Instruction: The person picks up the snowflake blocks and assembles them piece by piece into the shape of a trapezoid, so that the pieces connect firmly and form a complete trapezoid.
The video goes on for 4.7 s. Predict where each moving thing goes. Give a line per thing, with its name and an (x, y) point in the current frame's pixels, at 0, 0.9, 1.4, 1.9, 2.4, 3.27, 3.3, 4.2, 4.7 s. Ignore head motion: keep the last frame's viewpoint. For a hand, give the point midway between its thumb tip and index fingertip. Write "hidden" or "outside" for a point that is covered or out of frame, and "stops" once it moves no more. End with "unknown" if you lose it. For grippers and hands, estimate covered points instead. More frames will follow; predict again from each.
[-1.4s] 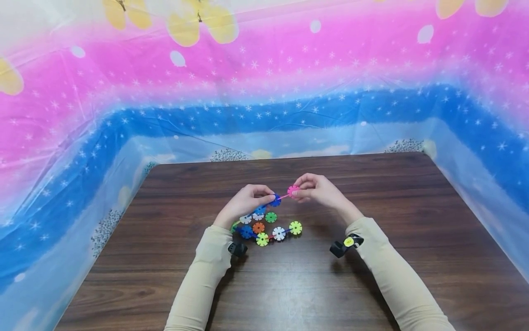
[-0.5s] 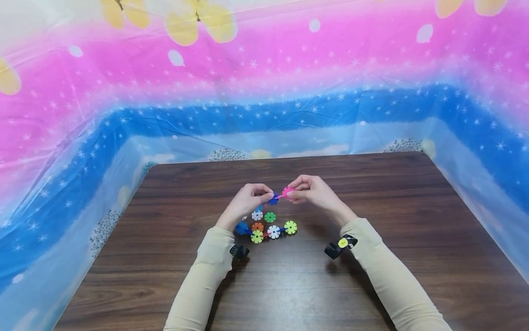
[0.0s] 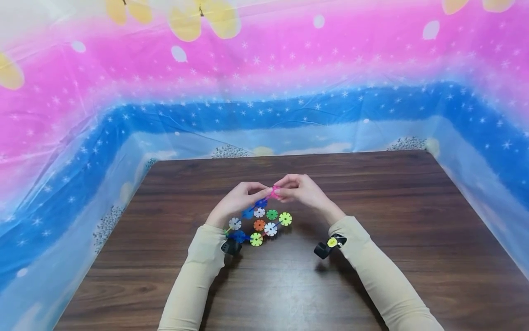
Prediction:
pink snowflake block: (275, 192) (269, 182) (265, 182) stops
green snowflake block: (272, 214) (272, 214) (273, 212) (270, 218) (273, 221) (272, 183) stops
left hand: (267, 190) (262, 182) (259, 182) stops
right hand: (270, 188) (268, 212) (274, 206) (265, 212) (268, 216) (268, 183) stops

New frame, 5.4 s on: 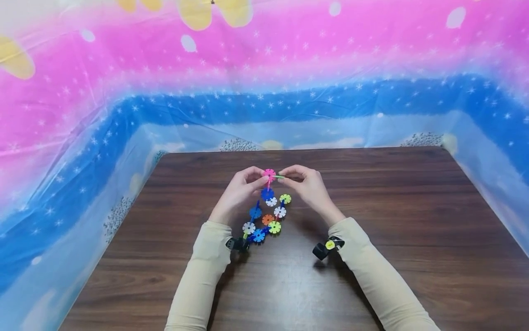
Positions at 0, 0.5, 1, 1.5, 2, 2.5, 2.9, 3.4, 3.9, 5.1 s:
multicolored snowflake block chain: (260, 229) (259, 232) (259, 233) (261, 233) (280, 227) (297, 214) (296, 212) stops
pink snowflake block: (269, 176) (256, 168) (251, 165) (249, 164) (249, 165) (259, 168) stops
green snowflake block: (280, 177) (267, 168) (262, 164) (260, 164) (260, 164) (270, 163) (273, 163) (272, 162) (273, 163) (269, 161)
left hand: (264, 177) (250, 170) (245, 168) (244, 167) (244, 168) (255, 170) (259, 171) stops
right hand: (274, 176) (257, 200) (253, 211) (256, 212) (256, 213) (272, 199) (273, 197) (274, 195) stops

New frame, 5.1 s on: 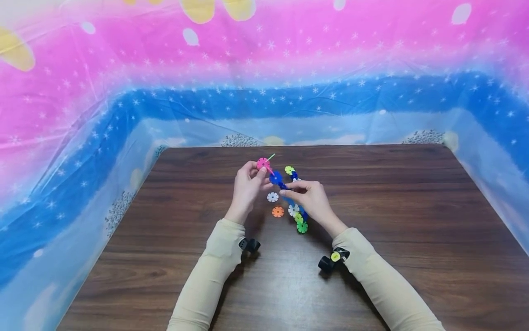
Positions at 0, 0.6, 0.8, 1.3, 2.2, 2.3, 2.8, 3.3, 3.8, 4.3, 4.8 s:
multicolored snowflake block chain: (296, 206) (297, 206) (300, 208) (300, 205) (315, 185) (318, 186) (336, 192) (341, 189) stops
pink snowflake block: (263, 165) (262, 164) (257, 162) (265, 165) (279, 189) (282, 194) (297, 227) (316, 234) (315, 234) (314, 216) (313, 215)
green snowflake block: (271, 157) (270, 157) (265, 154) (274, 158) (285, 181) (287, 185) (293, 218) (308, 225) (306, 223) (308, 207) (309, 204)
orange snowflake block: (278, 211) (278, 211) (278, 211) (278, 211) (278, 211) (278, 211) (278, 211) (284, 210) (285, 205) (294, 194) (304, 196)
left hand: (261, 169) (258, 167) (257, 165) (264, 169) (276, 193) (279, 199) (273, 199) (277, 211) (278, 205) (287, 195) (294, 196)
right hand: (275, 189) (276, 189) (277, 189) (277, 189) (297, 200) (300, 203) (315, 216) (320, 208) (302, 223) (304, 207) (305, 206)

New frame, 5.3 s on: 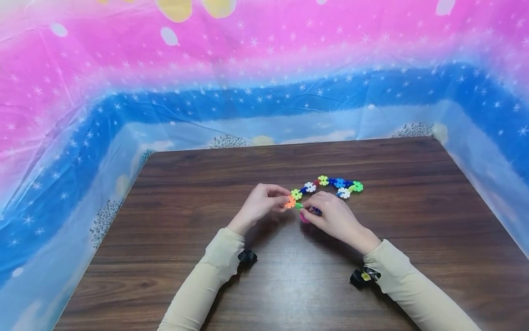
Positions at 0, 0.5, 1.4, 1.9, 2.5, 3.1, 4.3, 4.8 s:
pink snowflake block: (304, 218) hidden hidden hidden hidden (317, 226) stops
green snowflake block: (299, 206) (300, 207) (301, 210) (302, 209) (308, 206) (304, 217) (302, 216) (299, 195)
orange snowflake block: (290, 202) (291, 204) (295, 207) (296, 207) (302, 204) (303, 205) (287, 198) (290, 194)
left hand: (284, 196) (287, 196) (290, 200) (292, 198) (298, 195) (298, 198) (282, 194) (285, 189)
right hand: (295, 209) (295, 210) (296, 212) (295, 209) (301, 205) (307, 212) (293, 213) (294, 197)

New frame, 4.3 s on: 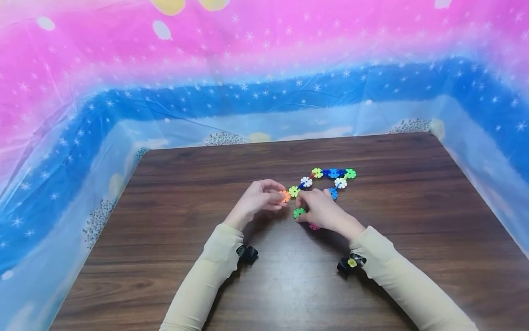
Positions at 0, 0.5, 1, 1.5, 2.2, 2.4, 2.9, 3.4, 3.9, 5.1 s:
multicolored snowflake block chain: (328, 177) (328, 177) (328, 177) (328, 177) (329, 177) (329, 177) (330, 176) (330, 172) (329, 170) (321, 168)
pink snowflake block: (314, 226) (314, 226) (314, 226) (314, 226) (316, 222) (313, 220) (312, 217) (319, 210) stops
green snowflake block: (299, 214) (297, 193) (296, 195) (296, 197) (299, 197) (301, 199) (299, 210) (303, 203) (310, 200) (310, 203)
orange snowflake block: (284, 196) (287, 192) (290, 193) (290, 198) (289, 193) (291, 197) (293, 203) (296, 197) (302, 202) (299, 198)
left hand: (279, 192) (282, 187) (284, 189) (287, 191) (285, 189) (287, 192) (291, 198) (293, 191) (299, 192) (302, 201)
right hand: (290, 211) (291, 195) (290, 197) (290, 199) (314, 219) (310, 222) (308, 218) (314, 209) stops

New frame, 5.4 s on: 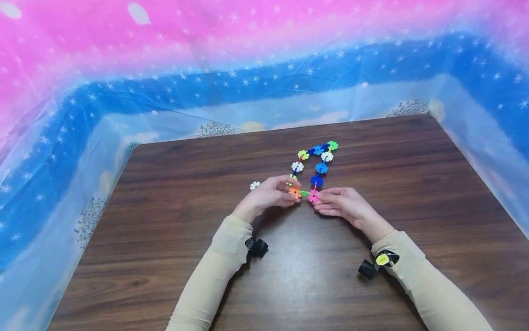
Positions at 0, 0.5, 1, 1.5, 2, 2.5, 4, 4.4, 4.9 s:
white snowflake block: (255, 186) (255, 186) (255, 186) (257, 188) (272, 183) (282, 185) (288, 185) stops
left hand: (292, 192) (279, 186) (236, 175) (253, 188) (266, 183) (275, 182) (282, 182) stops
right hand: (311, 194) (312, 196) (315, 188) (290, 193) (291, 194) (288, 192) (288, 190) stops

